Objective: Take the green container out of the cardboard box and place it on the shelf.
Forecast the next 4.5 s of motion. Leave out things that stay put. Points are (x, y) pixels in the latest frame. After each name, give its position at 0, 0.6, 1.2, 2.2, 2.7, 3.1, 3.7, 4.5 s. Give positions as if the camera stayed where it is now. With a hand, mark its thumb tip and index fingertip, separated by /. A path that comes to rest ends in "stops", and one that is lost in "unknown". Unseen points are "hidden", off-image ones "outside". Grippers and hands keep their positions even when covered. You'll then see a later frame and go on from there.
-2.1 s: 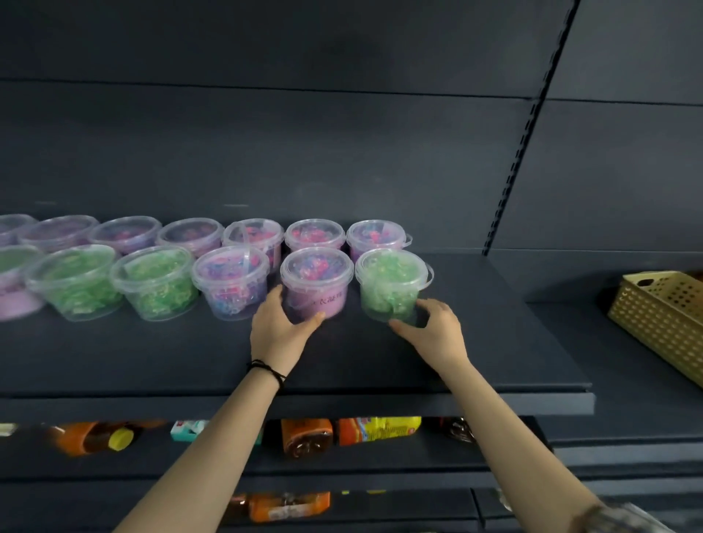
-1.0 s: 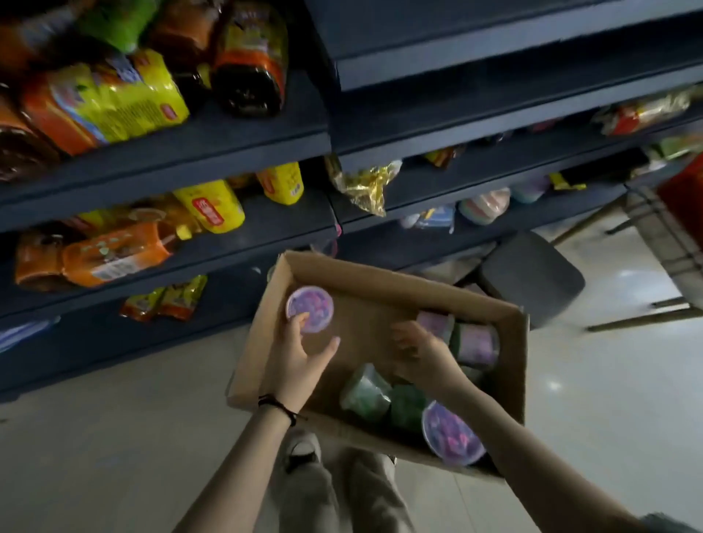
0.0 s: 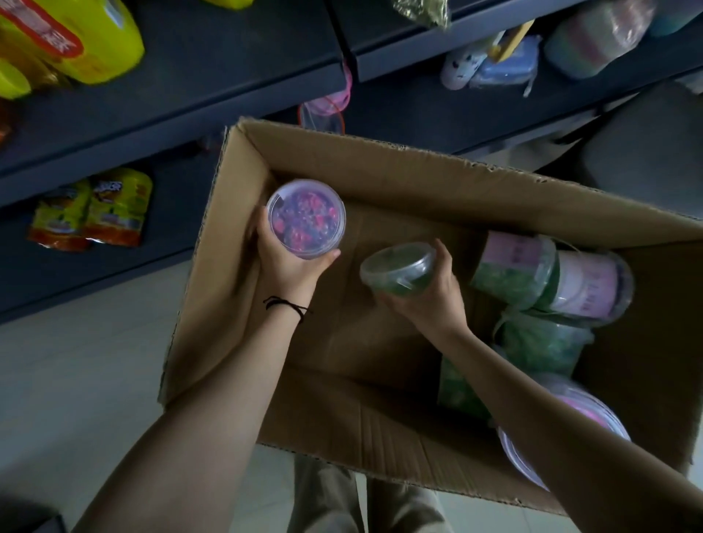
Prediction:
clear tub of purple and pink pods: (306, 219) (341, 245) (232, 206) hidden hidden hidden hidden hidden
clear tub of green pods: (399, 270) (408, 271) (444, 214) hidden hidden hidden hidden hidden
left hand: (340, 253)/(270, 208) (361, 275)/(319, 222) (321, 230)/(219, 165) unknown
right hand: (376, 293)/(436, 239) (383, 283)/(442, 245) (391, 247)/(487, 145) unknown

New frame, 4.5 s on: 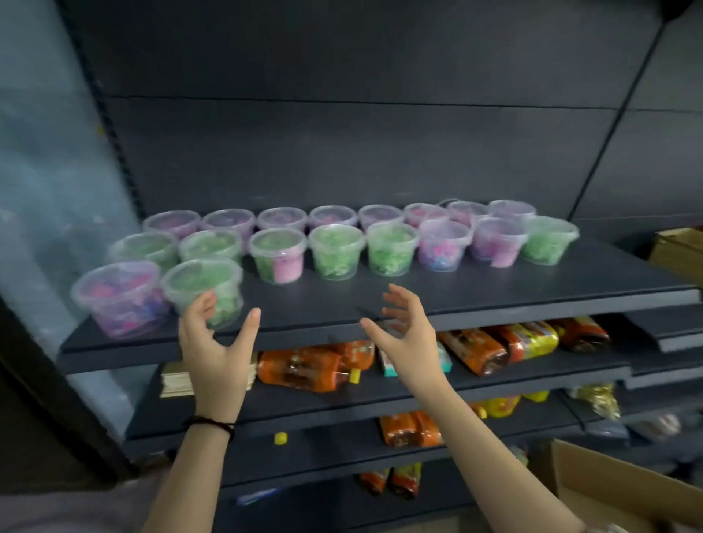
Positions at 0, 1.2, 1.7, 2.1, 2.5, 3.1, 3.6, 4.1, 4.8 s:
clear tub of purple and pink pods: outside outside outside outside outside outside outside outside (363, 320)
clear tub of green pods: outside outside outside outside outside outside outside outside (473, 283)
left hand: (254, 311)/(217, 292) outside outside outside outside outside/(685, 516) outside outside/(625, 336) (386, 323)/(309, 299)
right hand: (362, 320)/(386, 286) outside outside outside outside outside outside outside (459, 309)/(468, 253)

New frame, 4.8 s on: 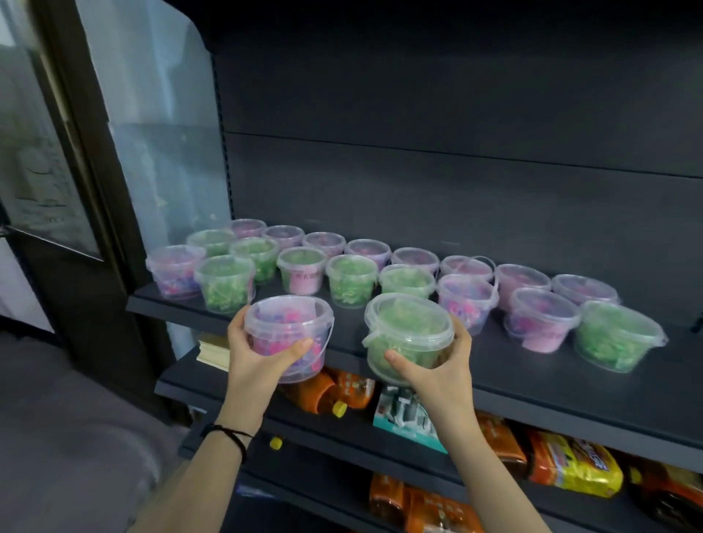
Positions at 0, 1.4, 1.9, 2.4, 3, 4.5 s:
clear tub of purple and pink pods: (289, 335) (273, 294) stops
clear tub of green pods: (408, 336) (332, 308) stops
left hand: (310, 346)/(260, 303) (287, 326)/(267, 309) outside outside outside outside
right hand: (385, 359)/(441, 310) (366, 360)/(408, 336) outside outside outside outside

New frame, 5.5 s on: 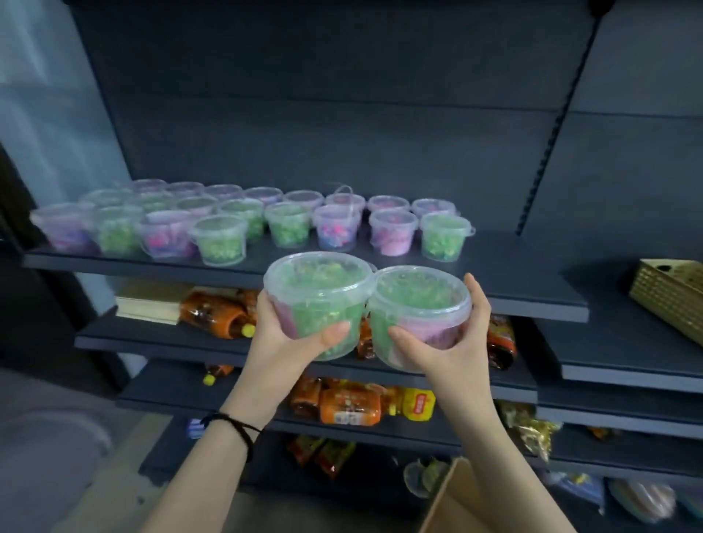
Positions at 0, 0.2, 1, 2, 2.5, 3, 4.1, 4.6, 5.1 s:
green pod tub with pink label: (319, 301) (261, 278) (268, 240) (274, 243) stops
green pod tub with pink label: (418, 315) (360, 289) (325, 245) stops
left hand: (347, 333)/(297, 274) (285, 304)/(237, 255) (283, 249)/(251, 228) (298, 258)/(287, 244) (526, 453)/(511, 422) outside outside outside outside
right hand: (390, 337)/(462, 271) (326, 307)/(404, 248) (304, 251)/(345, 228) (369, 269)/(386, 254) (655, 507)/(690, 476) outside outside outside outside

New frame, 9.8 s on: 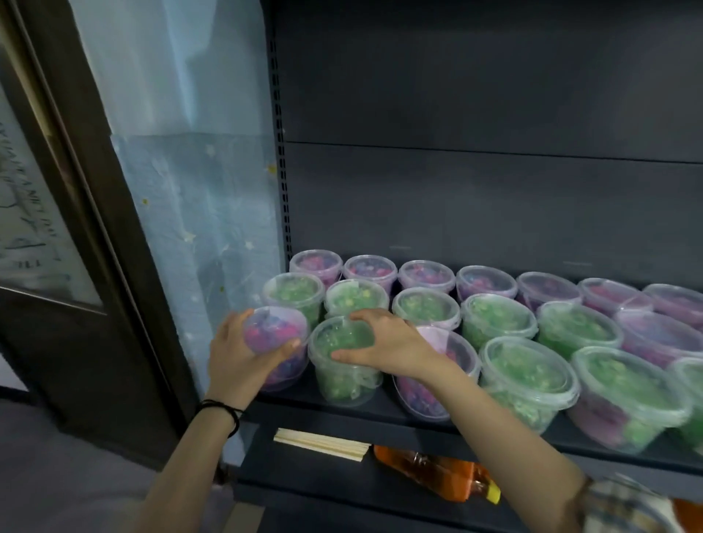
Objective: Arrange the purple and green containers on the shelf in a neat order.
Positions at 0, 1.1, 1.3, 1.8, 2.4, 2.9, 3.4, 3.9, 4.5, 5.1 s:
clear tub of green pods: (345, 358) (553, 285) (578, 293) (584, 294) (598, 292) stops
clear tub of purple and pink pods: (435, 376) (435, 376) (435, 376) (435, 376) (435, 376) (443, 375) (431, 374) (404, 367) (364, 312) (364, 313)
clear tub of green pods: (527, 384) (527, 384) (527, 384) (527, 384) (527, 384) (527, 384) (527, 384) (515, 386) (512, 383) (503, 385)
clear tub of green pods: (357, 300) (357, 300) (359, 309) (366, 300) (507, 296) (655, 343) (653, 352) stops
green pod tub with pink label: (425, 311) (425, 311) (425, 311) (425, 311) (425, 311) (425, 311) (425, 311) (425, 311) (425, 311) (422, 346)
left hand: (298, 344)/(261, 311) (379, 312)/(346, 284) (380, 308)/(342, 290) (389, 305)/(352, 284) (531, 302)/(483, 245) (490, 383)/(450, 337) (475, 382)/(434, 335) (426, 369)/(407, 342) (376, 306)/(367, 298) (438, 364)/(412, 344)
right hand: (330, 353)/(346, 314) (529, 272)/(559, 264) (554, 276)/(583, 273) (560, 284)/(587, 264) (504, 322)/(529, 256) (647, 374)/(693, 303) (643, 381)/outside (498, 390)/(504, 354) (493, 391)/(510, 354) (485, 411)/(539, 350)

